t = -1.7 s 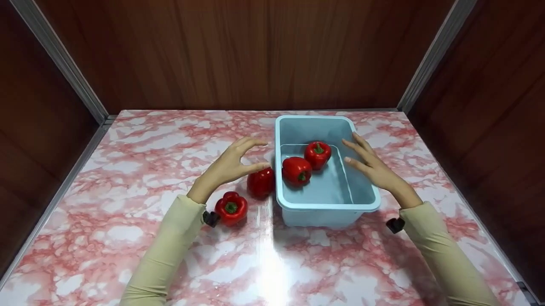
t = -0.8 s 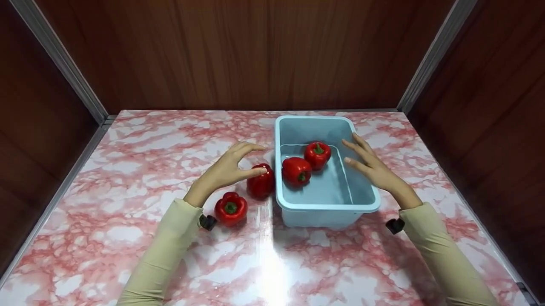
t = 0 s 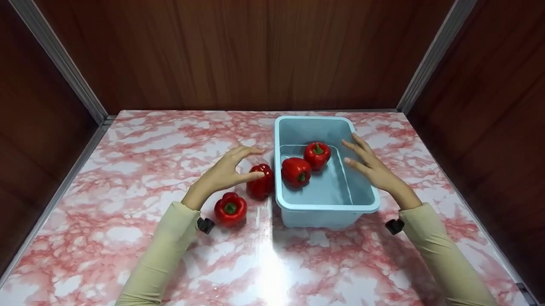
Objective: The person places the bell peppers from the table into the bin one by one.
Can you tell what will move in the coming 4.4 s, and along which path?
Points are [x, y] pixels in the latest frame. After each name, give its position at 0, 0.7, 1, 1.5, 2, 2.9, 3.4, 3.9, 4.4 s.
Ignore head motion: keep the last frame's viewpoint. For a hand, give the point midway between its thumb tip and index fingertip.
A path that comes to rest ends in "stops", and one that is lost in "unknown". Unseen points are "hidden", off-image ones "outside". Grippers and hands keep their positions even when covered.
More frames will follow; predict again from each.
left hand: [268, 161] [265, 165] [265, 165] [264, 167] [262, 170] [258, 175] [257, 178] [255, 181] [255, 183]

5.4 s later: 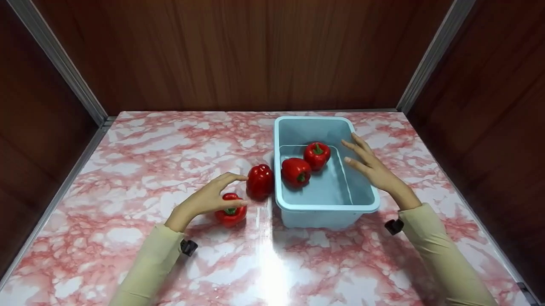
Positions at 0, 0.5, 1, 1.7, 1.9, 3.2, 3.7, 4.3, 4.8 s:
left hand: [251, 189] [250, 191] [249, 194] [250, 197] [250, 199] [249, 204] [247, 204] [245, 208] [247, 209]

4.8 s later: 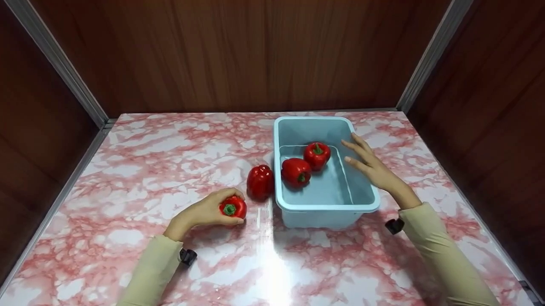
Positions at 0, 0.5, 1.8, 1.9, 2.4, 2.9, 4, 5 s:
red bell pepper: [232, 208] [232, 207] [238, 198] [238, 198] [241, 193] [241, 191] [242, 185] [243, 181]
left hand: [247, 209] [248, 208] [253, 199] [253, 198] [255, 195] [257, 193] [257, 186] [258, 181]

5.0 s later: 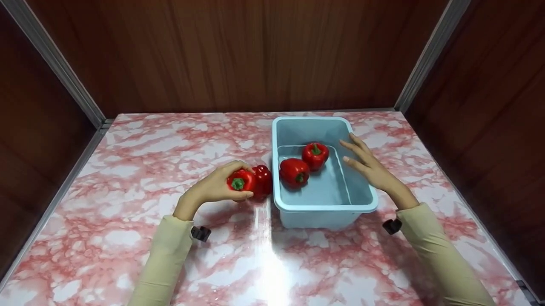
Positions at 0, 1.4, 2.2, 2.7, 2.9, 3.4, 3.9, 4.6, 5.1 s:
red bell pepper: [241, 182] [246, 177] [248, 173] [250, 169] [250, 169] [250, 168] [251, 165] [253, 162] [254, 161]
left hand: [256, 182] [263, 176] [265, 173] [265, 169] [265, 168] [266, 166] [267, 164] [269, 162] [270, 160]

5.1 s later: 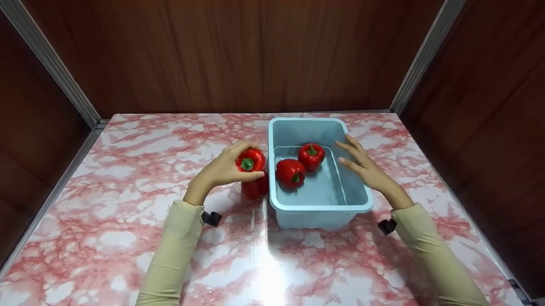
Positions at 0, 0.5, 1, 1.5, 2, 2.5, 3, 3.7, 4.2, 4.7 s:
red bell pepper: [250, 162] [251, 160] [252, 160] [253, 157] [254, 154] [256, 153] [257, 150] [260, 148] [263, 147] [265, 145]
left hand: [266, 160] [266, 159] [267, 159] [269, 156] [270, 152] [271, 150] [272, 148] [275, 146] [278, 145] [281, 143]

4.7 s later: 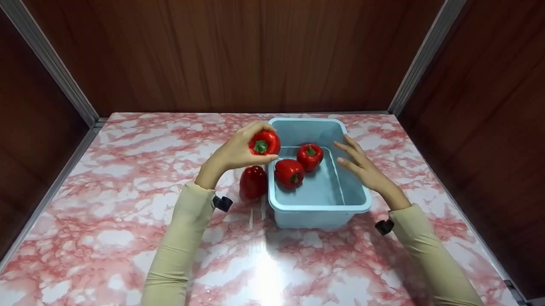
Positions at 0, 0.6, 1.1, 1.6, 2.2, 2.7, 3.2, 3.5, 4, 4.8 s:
red bell pepper: [264, 144] [267, 143] [268, 143] [271, 142] [274, 141] [276, 141] [278, 140] stops

